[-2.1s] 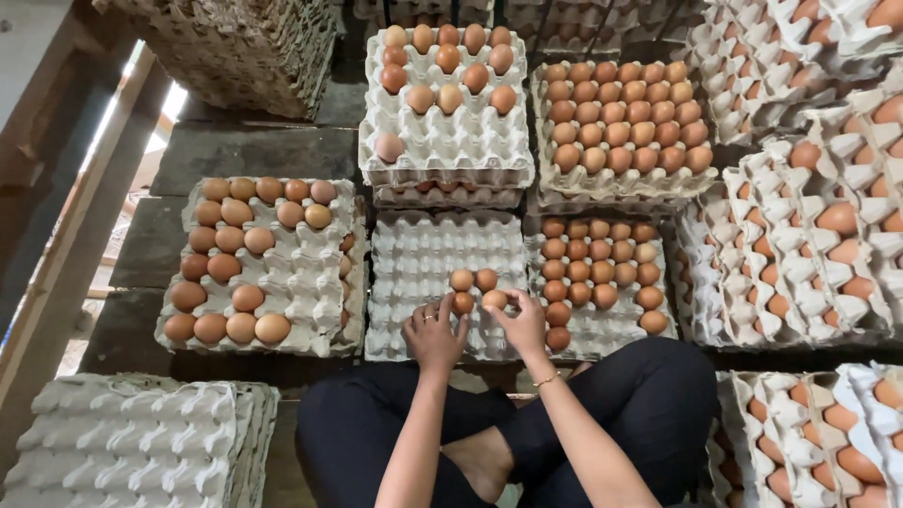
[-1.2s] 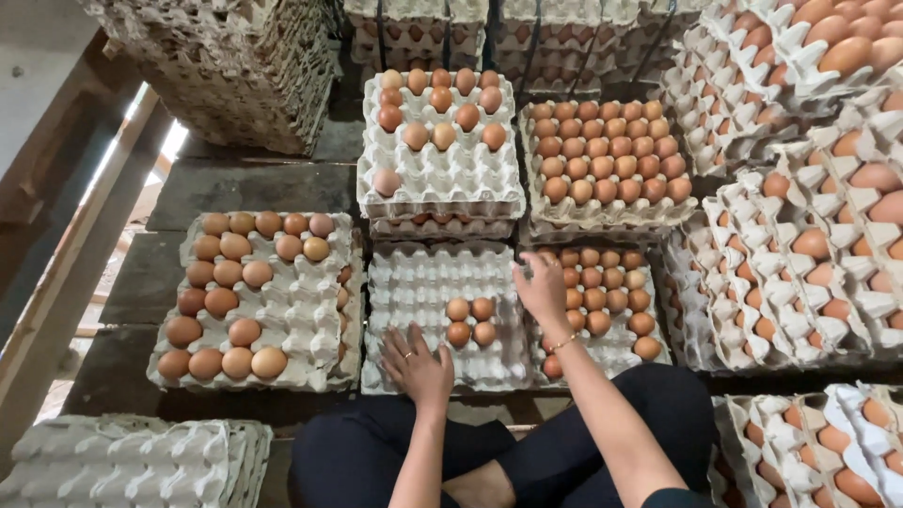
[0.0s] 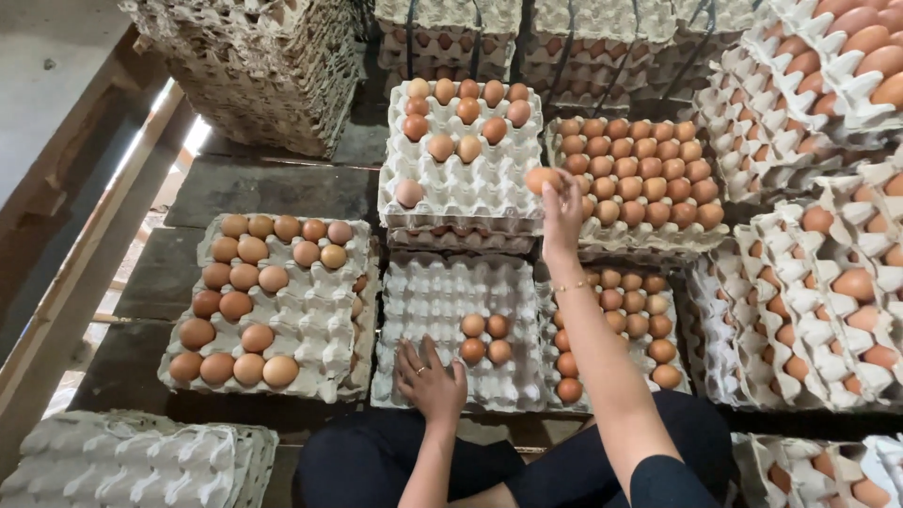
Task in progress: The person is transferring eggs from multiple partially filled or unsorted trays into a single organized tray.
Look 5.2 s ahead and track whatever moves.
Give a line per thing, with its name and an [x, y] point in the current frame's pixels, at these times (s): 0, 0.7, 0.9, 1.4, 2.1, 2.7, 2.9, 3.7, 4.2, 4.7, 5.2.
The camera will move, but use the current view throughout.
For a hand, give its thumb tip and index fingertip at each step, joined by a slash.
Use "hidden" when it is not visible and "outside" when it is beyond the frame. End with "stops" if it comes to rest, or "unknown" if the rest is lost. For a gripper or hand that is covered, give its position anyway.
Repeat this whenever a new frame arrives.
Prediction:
brown egg: [543, 181] [443, 318] stops
pale pink egg: [409, 192] [409, 192] [409, 192] [398, 191] [392, 200] [440, 334] [443, 342] stops
brown egg: [492, 130] [492, 130] [492, 130] [492, 130] [492, 130] [492, 130] [492, 130] [492, 130] [485, 127] [501, 162] [497, 301]
left hand: [454, 359]/[425, 337] [447, 358]/[419, 340] [446, 357]/[419, 341] [447, 359]/[418, 345] [445, 362]/[417, 344] [432, 364]/[422, 340] [431, 364]/[428, 343] [425, 363]/[412, 353] stops
right hand: [547, 188]/[551, 170] [440, 333]/[441, 310] [438, 331]/[440, 309] [401, 208]/[408, 181] [386, 216]/[392, 185] [438, 352]/[439, 321] [444, 359]/[445, 334] [500, 205]/[497, 198] [489, 139]/[481, 136] [499, 173]/[498, 150] [490, 315]/[494, 289]

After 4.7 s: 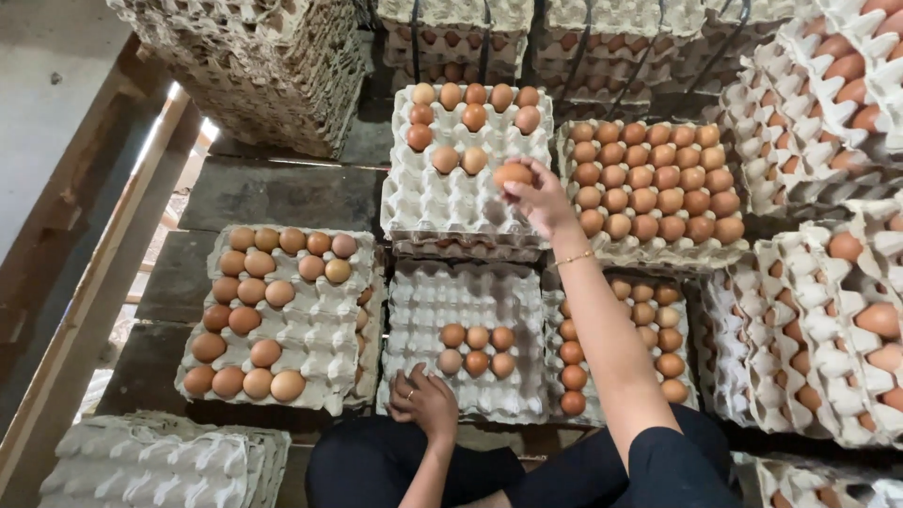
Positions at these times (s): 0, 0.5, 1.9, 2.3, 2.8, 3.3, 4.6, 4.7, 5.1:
brown egg: [512, 176] [508, 313] [500, 311] stops
tan egg: [444, 159] [444, 159] [445, 156] [445, 159] [497, 251] [656, 358] [644, 353] stops
right hand: [510, 189]/[509, 164] [500, 327]/[505, 299] [452, 168]/[456, 147] [448, 173]/[443, 155] [495, 263]/[489, 237] [668, 338]/[655, 340] [643, 364]/[657, 347] [679, 360]/[691, 348] [708, 344]/[706, 333]

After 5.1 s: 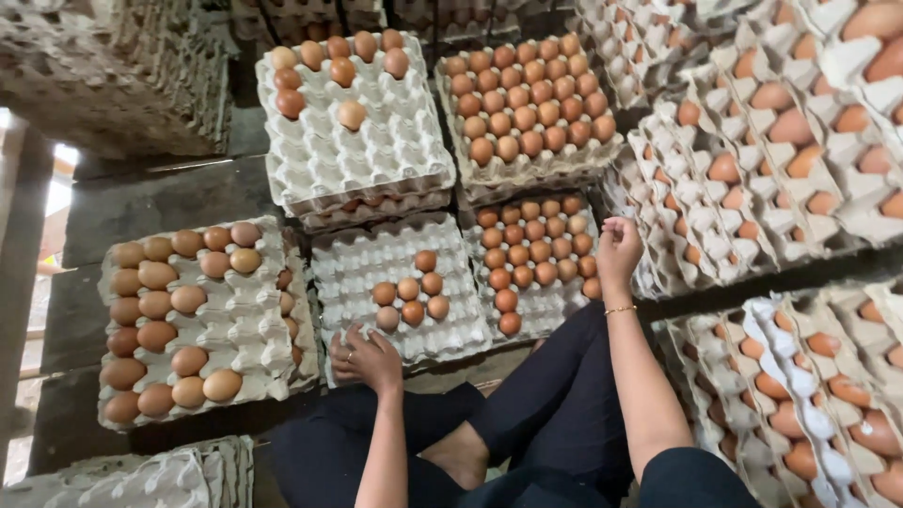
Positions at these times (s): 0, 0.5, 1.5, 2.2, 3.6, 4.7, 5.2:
pale cream egg: [351, 113] [351, 113] [343, 102] [540, 287] [517, 289] hidden hidden
right hand: [606, 229]/[602, 220] [402, 108]/[398, 102] [352, 115]/[350, 91] [527, 297]/[539, 273] [514, 293]/[514, 282] [319, 70]/[321, 60] [325, 66]/[325, 49]

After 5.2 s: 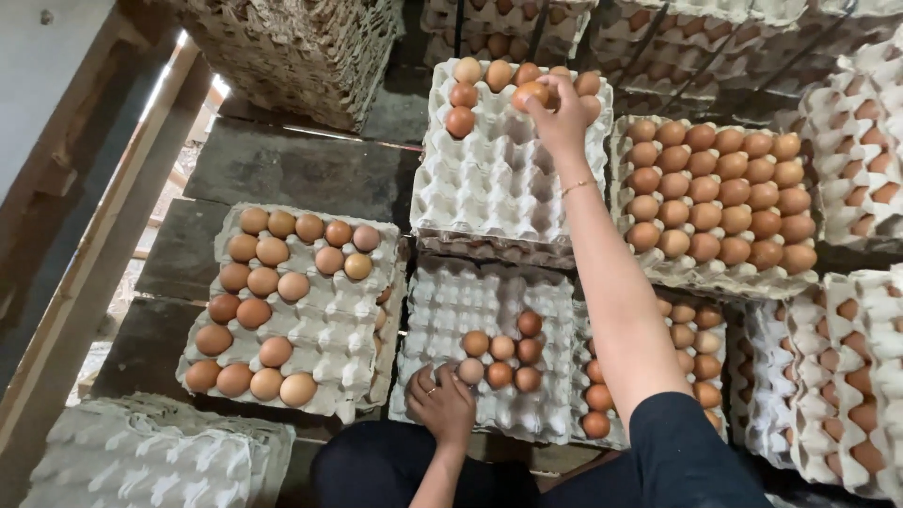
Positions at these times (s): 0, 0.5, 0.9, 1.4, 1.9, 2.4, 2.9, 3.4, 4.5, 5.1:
orange-brown egg: [531, 96] [564, 320] [561, 390] [568, 400] [503, 324] stops
brown egg: [463, 95] [463, 95] [463, 95] [463, 95] [463, 95] [463, 95] [467, 97] [471, 99] [553, 330] [553, 330]
right hand: [528, 102]/[536, 84] [552, 314]/[557, 299] [568, 383]/[561, 362] [561, 414]/[579, 379] [500, 337]/[500, 316] [478, 274]/[483, 280] [456, 95]/[468, 89] [475, 90]/[474, 93] [549, 345]/[552, 321] [548, 332]/[556, 306]

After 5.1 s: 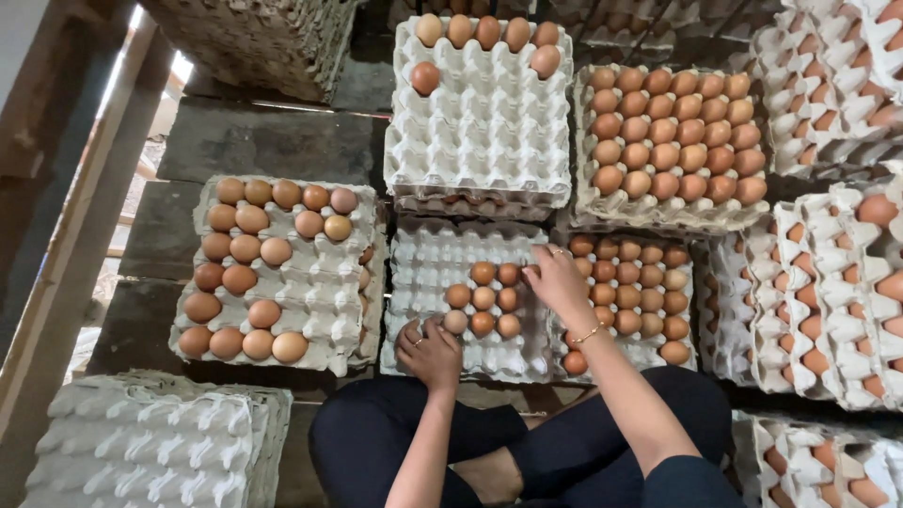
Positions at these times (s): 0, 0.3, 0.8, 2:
reddish-brown egg: [425, 78] [425, 78] [418, 84] [546, 309]
right hand: [526, 273]/[531, 248] [476, 147]/[479, 133] [426, 100]/[415, 80] [532, 320]/[549, 295]

